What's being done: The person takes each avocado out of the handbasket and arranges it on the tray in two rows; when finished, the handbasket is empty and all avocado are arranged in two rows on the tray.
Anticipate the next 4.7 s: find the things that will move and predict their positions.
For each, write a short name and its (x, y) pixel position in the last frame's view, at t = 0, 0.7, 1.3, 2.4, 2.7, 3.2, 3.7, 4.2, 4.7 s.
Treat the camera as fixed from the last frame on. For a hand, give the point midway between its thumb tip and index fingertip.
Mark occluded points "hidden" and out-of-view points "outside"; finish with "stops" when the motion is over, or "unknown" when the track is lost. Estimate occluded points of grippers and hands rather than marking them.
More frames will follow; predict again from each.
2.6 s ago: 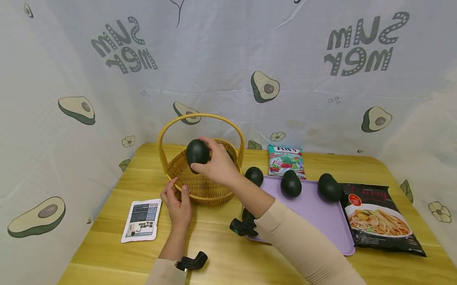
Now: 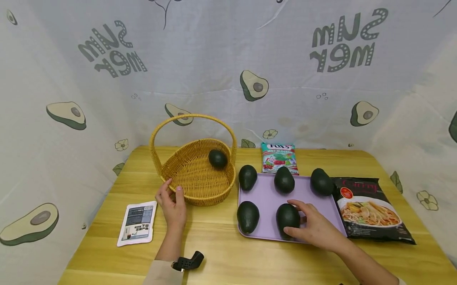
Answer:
dark green avocado: (218, 159) (218, 159) (218, 159) (218, 159) (218, 159) (218, 159) (218, 159) (207, 161) (203, 169)
right hand: (295, 217) (294, 217) (293, 215) (272, 185) (243, 169) (215, 155) (211, 152) (209, 161) (206, 170)

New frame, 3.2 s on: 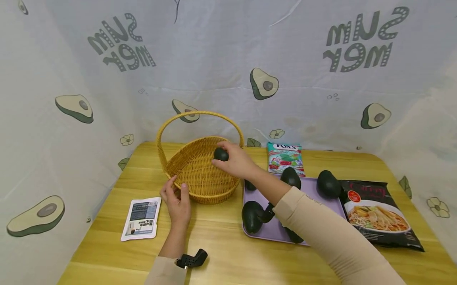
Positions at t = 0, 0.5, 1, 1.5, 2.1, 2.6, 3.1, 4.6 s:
dark green avocado: (222, 156) (222, 156) (213, 159) (209, 167) (210, 169) (236, 173) (275, 181) (344, 229)
right hand: (221, 154) (217, 150) (215, 160) (212, 168) (213, 169) (238, 174) (278, 179) (346, 225)

